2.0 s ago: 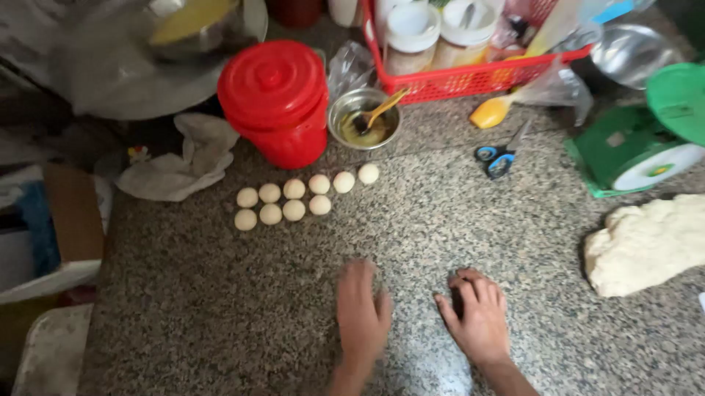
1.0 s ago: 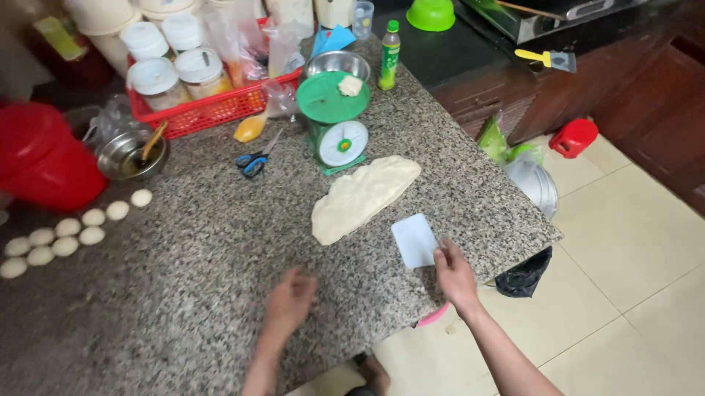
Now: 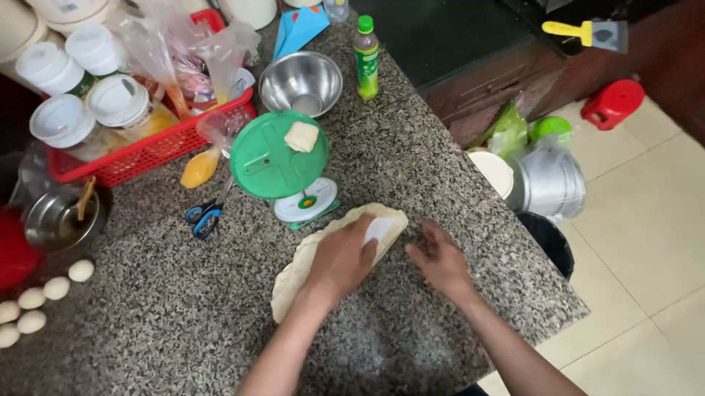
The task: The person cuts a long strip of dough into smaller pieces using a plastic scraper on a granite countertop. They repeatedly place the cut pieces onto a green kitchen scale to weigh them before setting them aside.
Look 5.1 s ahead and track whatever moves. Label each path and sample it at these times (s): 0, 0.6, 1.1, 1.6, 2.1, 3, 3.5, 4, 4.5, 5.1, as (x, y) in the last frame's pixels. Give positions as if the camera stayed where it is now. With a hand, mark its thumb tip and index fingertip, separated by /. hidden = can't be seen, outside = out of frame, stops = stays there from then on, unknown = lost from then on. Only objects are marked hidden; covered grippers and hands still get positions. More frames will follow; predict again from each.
white plastic dough scraper: (377, 233) (398, 201) (355, 236) (337, 349) stops
left hand: (376, 239)/(372, 217) (390, 219)/(393, 197) (359, 255)/(346, 232) (262, 314)/(254, 292) (78, 247)/(40, 225) (194, 354)/(186, 306) outside/(351, 350) outside (374, 280)/(377, 250) (408, 324)/(413, 324)
right hand: (405, 245)/(427, 226) (391, 229)/(399, 213) (418, 221)/(428, 209) (325, 260)/(328, 249) (237, 287)/(239, 278) (220, 261)/(204, 267) (366, 382)/(352, 340) (380, 301)/(373, 336) (374, 279)/(354, 261) (365, 260)/(371, 283)

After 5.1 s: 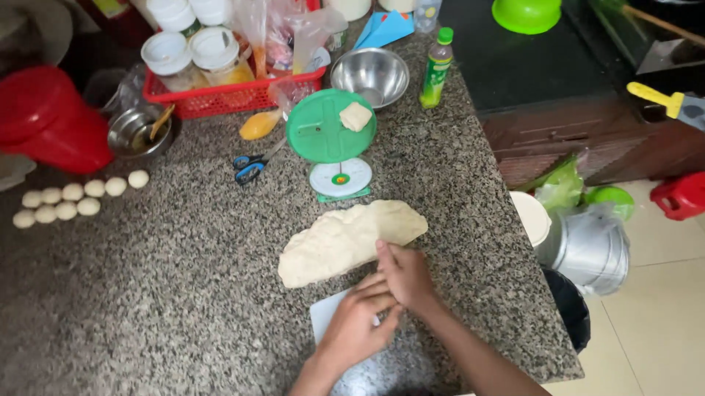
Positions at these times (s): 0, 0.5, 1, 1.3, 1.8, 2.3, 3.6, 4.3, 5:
white plastic dough scraper: (328, 315) (351, 313) (425, 204) (423, 205) (420, 215) (438, 204) hidden hidden (330, 261)
long dough strip: hidden hidden hidden hidden hidden hidden (403, 259) (380, 269) (370, 288)
left hand: (401, 308)/(406, 311) (352, 346)/(331, 288) (417, 231)/(423, 200) (417, 234)/(418, 203) (408, 237)/(416, 218) (431, 220)/(436, 206) (380, 251)/(390, 236) (307, 270)/(322, 266) (326, 271)/(336, 256)
right hand: (380, 244)/(379, 268) (423, 229)/(432, 214) (403, 230)/(426, 215) (411, 225)/(423, 216) (410, 238)/(421, 227) (411, 240)/(427, 235) (369, 267)/(387, 258) (321, 271)/(345, 262) (328, 306)/(340, 294)

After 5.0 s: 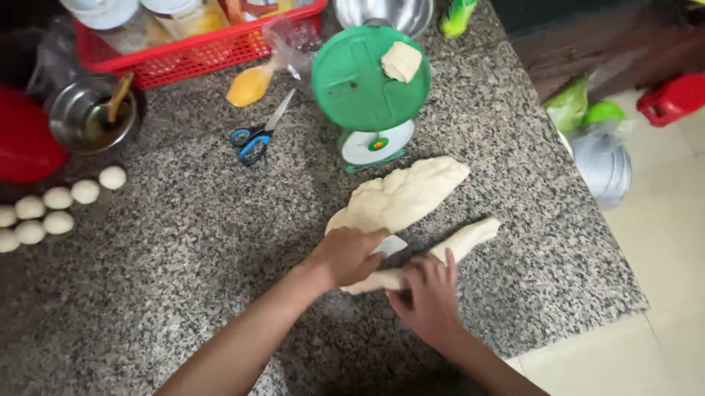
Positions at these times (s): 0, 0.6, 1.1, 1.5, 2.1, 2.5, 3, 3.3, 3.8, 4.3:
white plastic dough scraper: (388, 245) (339, 276) (411, 311) (398, 320) (354, 320) (357, 322) (378, 287) (384, 331) (355, 328) (369, 317)
long dough strip: (427, 262) (422, 268) (443, 254) (451, 294) (455, 292) (453, 293) (451, 287) (457, 290) stops
small dough piece: hidden hidden hidden hidden hidden hidden (359, 308) (359, 308) (355, 212) (366, 85)
left hand: (385, 256)/(388, 236) (346, 270)/(333, 267) (416, 298)/(397, 285) (406, 325)/(402, 312) (361, 340)/(343, 324) (373, 346)/(359, 327) (386, 311)/(378, 297) (388, 366)/(378, 334) (366, 348)/(347, 335) (369, 337)/(365, 317)
right hand: (390, 291)/(401, 276) (397, 316)/(385, 273) (431, 276)/(442, 249) (466, 312)/(447, 262) (391, 320)/(373, 299) (395, 317)/(388, 303) (396, 311)/(378, 293) (380, 324)/(376, 297) (359, 228)/(340, 184) (414, 83)/(392, 58)

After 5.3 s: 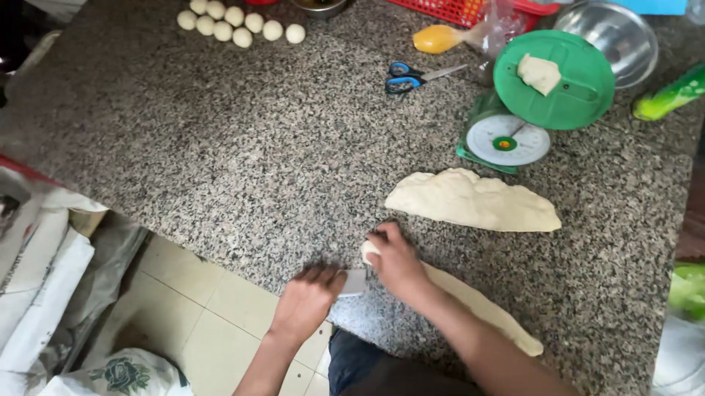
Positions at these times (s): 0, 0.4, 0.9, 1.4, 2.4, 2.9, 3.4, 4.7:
white plastic dough scraper: (351, 283) (334, 269) (391, 262) (432, 267) (399, 291) (376, 251) (372, 253) (450, 281)
long dough strip: (471, 299) (471, 299) (446, 289) (483, 307) (489, 308) (482, 308) (482, 308) (489, 312)
small dough piece: (371, 253) (359, 198) (330, 180) stops
small dough piece: (539, 74) (539, 74) (539, 74) (539, 74) (539, 74) (539, 74) (515, 67) (352, 155)
small dough piece: hidden hidden hidden (409, 259) (409, 259) (527, 146) (602, 93) (602, 93)
left hand: (330, 287)/(342, 276) (319, 284)/(322, 279) (391, 288)/(386, 267) (412, 300)/(424, 280) (379, 315)/(394, 289) (366, 276)/(369, 261) (367, 276)/(362, 253) (442, 310)/(442, 287)
right hand: (370, 256)/(370, 237) (367, 197)/(363, 174) (417, 257)/(417, 241) (432, 282)/(429, 263) (408, 281)/(425, 252) (512, 150)/(532, 122) (504, 75)/(534, 59) (450, 297)/(449, 275)

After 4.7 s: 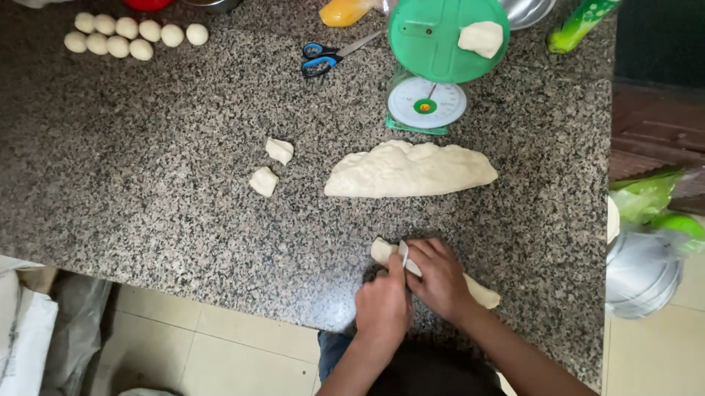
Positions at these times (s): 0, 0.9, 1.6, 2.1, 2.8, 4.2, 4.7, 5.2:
white plastic dough scraper: (403, 254) (350, 241) (404, 257) (381, 259) (346, 295) (320, 246) (365, 238) (377, 216)
long dough strip: (446, 275) (445, 276) (445, 276) (445, 276) (445, 276) (380, 256) (389, 256) (387, 260)
small dough piece: (481, 38) (481, 38) (467, 128) (421, 215) (369, 221) (242, 211) stops
small dough piece: (383, 252) (391, 143) (443, 38) stops
left hand: (400, 284)/(396, 262) (338, 268)/(339, 247) (377, 272)/(394, 260) (355, 265)/(368, 257) (335, 297)/(346, 279) (319, 263)/(318, 254) (346, 263)/(362, 246) (367, 236)/(370, 222)
right hand: (406, 269)/(402, 248) (388, 160)/(385, 122) (463, 131)/(472, 98) (423, 217)/(419, 195) (360, 232)/(352, 204) (357, 267)/(366, 225) (371, 254)/(366, 237) (375, 258)/(368, 228)

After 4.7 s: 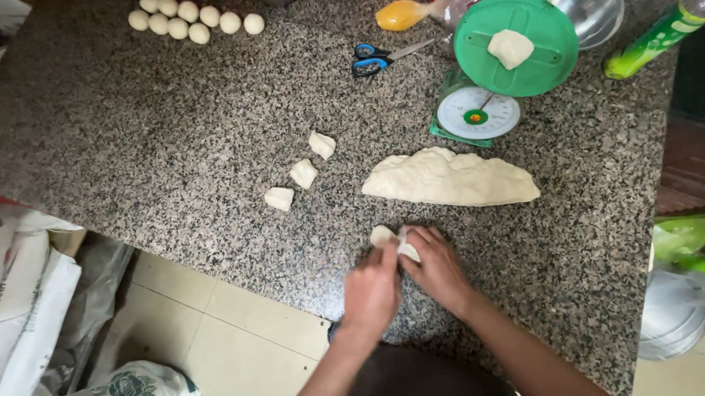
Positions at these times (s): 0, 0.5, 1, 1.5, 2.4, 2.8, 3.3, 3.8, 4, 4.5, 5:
white plastic dough scraper: (401, 239) (412, 219) (365, 242) (363, 236) (408, 236) (364, 265) (324, 274) (348, 256) (382, 251) (428, 256) (432, 223)
long dough strip: (424, 260) (424, 263) (424, 267) (424, 267) (424, 267) (424, 267) (424, 267) (424, 267) (419, 257) (439, 264) (434, 269)
small dough piece: (510, 48) (510, 48) (510, 48) (510, 48) (432, 186) (382, 229) (349, 234) (273, 172) stops
small dough piece: (382, 235) (382, 235) (382, 227) (534, 51) (551, 51) stops
left hand: (380, 261)/(397, 247) (399, 238)/(403, 225) (356, 270)/(354, 242) (355, 261)/(352, 239) (388, 253)/(399, 236) (345, 266)/(357, 254) (308, 289)/(314, 266) (346, 282)/(341, 265) (380, 277)/(375, 257) (412, 289)/(420, 255) (421, 242)/(425, 228)
right hand: (401, 257)/(398, 239) (404, 261)/(400, 231) (373, 237)/(375, 220) (512, 44)/(538, 18) (432, 179)/(425, 167) (378, 229)/(377, 215) (340, 248)/(338, 214) (324, 211)/(330, 168) (408, 257)/(414, 231) (427, 268)/(423, 240) (419, 271)/(420, 249)

